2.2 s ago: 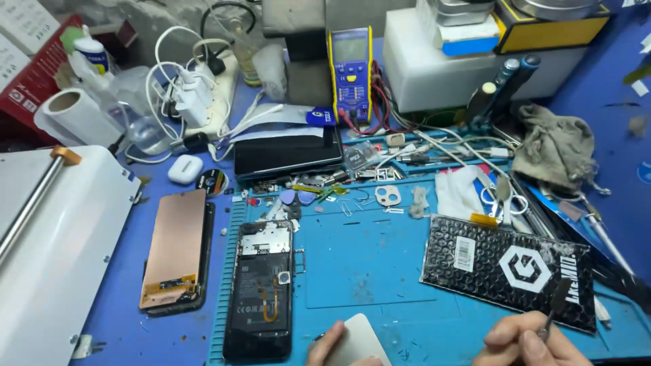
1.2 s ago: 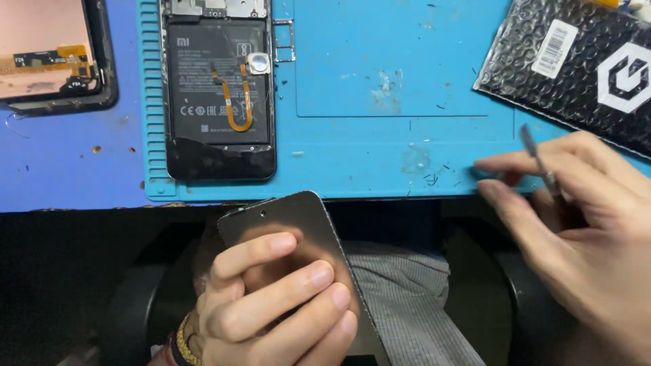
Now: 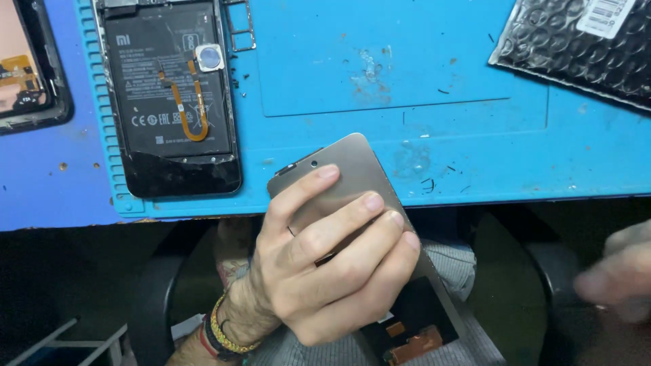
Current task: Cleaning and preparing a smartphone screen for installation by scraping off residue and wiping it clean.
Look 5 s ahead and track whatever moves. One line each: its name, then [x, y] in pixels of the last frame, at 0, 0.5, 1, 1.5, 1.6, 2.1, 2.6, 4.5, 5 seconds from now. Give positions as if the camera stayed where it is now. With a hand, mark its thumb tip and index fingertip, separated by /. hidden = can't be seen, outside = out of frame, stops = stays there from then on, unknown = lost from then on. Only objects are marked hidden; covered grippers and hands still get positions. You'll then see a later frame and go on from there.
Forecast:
silver-backed smartphone screen: [364, 262] [380, 253] [377, 249] [373, 247] [375, 248] [375, 249] [374, 251] [386, 277] hidden
metal scraper blade tool: [572, 229] [548, 233] [474, 240] [468, 231] [479, 245] [474, 244] [470, 247] [615, 217] [515, 152]
left hand: [396, 252]/[415, 245] [403, 219]/[418, 229] [410, 217]/[412, 235] [413, 219]/[407, 242] [413, 220]/[409, 243] [412, 219]/[407, 248] [410, 221]/[408, 248] [427, 284]/[426, 288] unknown

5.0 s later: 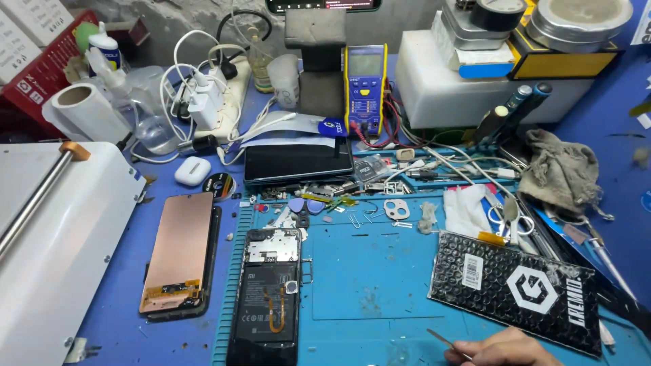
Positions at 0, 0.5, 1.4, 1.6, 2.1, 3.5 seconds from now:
metal scraper blade tool: [463, 355] outside outside outside outside outside
right hand: outside/[471, 355] outside/[466, 364] outside outside outside outside

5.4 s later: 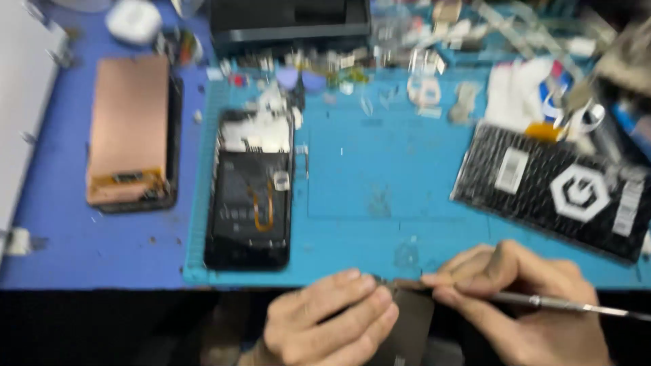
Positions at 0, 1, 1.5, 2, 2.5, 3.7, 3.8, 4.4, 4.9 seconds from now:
silver-backed smartphone screen: [402, 336] [380, 356] [372, 359] [363, 358] [353, 355] [387, 361] stops
metal scraper blade tool: [498, 297] [462, 297] [483, 286] [462, 293] [467, 295] [472, 303] [479, 305] [479, 300] [472, 297]
left hand: [387, 304]/[395, 314] [393, 309]/[391, 325] [386, 316]/[386, 325] [380, 324]/[380, 324] [378, 320]/[372, 326] [407, 325]/[388, 344] [409, 324]/[387, 346] [409, 323]/[388, 342] [409, 324]/[389, 341]
right hand: [433, 286]/[477, 301] [454, 300]/[468, 292] [473, 280]/[464, 274] [456, 296]/[470, 286] [462, 301]/[468, 285] [472, 317]/[477, 294] [476, 314]/[477, 293] [469, 305]/[465, 305] [466, 309]/[475, 294]

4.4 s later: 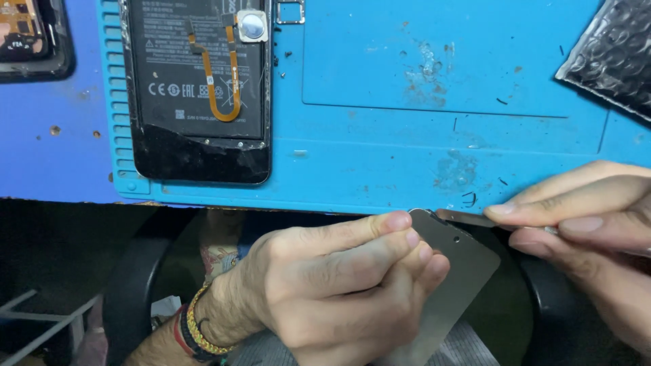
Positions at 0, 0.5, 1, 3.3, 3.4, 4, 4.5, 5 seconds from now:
silver-backed smartphone screen: [407, 309] [409, 310] [410, 309] [462, 297] [439, 315] [428, 322] [421, 320] [421, 322]
metal scraper blade tool: [539, 228] [537, 226] [536, 226] [636, 240] [625, 241] [572, 233] [562, 233] [558, 234]
left hand: [447, 263]/[412, 282] [449, 264]/[414, 281] [450, 266]/[411, 284] [454, 283]/[451, 287] [453, 278]/[445, 284] [455, 264]/[442, 278] [456, 266]/[431, 287] [458, 271]/[429, 290]
right hand: [520, 233]/[516, 232] [519, 239]/[547, 225] [516, 237]/[545, 224] [518, 224]/[602, 246] [518, 222]/[588, 247] [542, 233]/[566, 248] [534, 237]/[587, 239] [530, 232]/[560, 234]

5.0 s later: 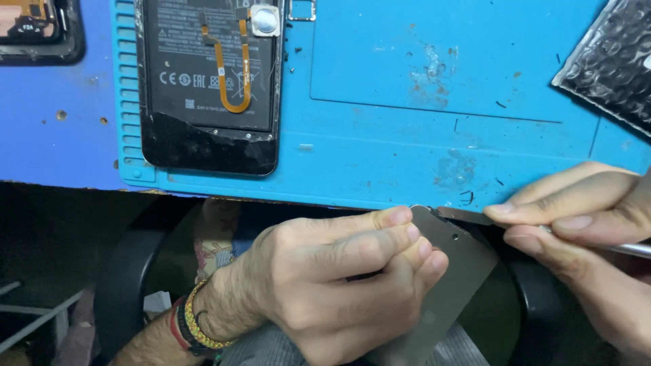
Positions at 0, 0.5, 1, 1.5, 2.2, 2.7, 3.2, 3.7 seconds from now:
silver-backed smartphone screen: [407, 305] [409, 306] [438, 338] [413, 332] [464, 304] [462, 294] stops
metal scraper blade tool: [539, 228] [535, 225] [650, 221] outside [600, 226] [566, 237] [567, 239] [564, 234]
left hand: [442, 257]/[415, 276] [438, 256]/[421, 271] [443, 301]/[461, 294] [444, 285]/[451, 274] [494, 272]/[468, 280] [489, 258]/[447, 281] [488, 259]/[440, 284] [488, 260]/[441, 290]
right hand: [513, 226]/[540, 227] [510, 223]/[520, 221] [636, 274]/[630, 234] outside/[598, 217] [587, 219]/[593, 220] [552, 235]/[578, 229] [548, 229]/[539, 223] [549, 228]/[561, 216]

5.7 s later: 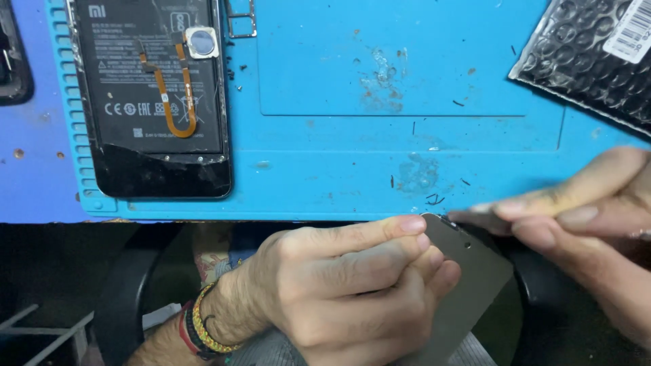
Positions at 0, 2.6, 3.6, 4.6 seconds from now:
silver-backed smartphone screen: [429, 308] [454, 250] [427, 307] [427, 302]
metal scraper blade tool: [544, 224] outside [574, 239] [566, 230]
left hand: [457, 266]/[414, 294] [436, 257]/[447, 232] [462, 254]/[461, 268] [449, 258]/[461, 263]
right hand: [535, 214]/[531, 212] [562, 214]/[599, 224] [574, 230]/[537, 224] [574, 241]/[528, 220]

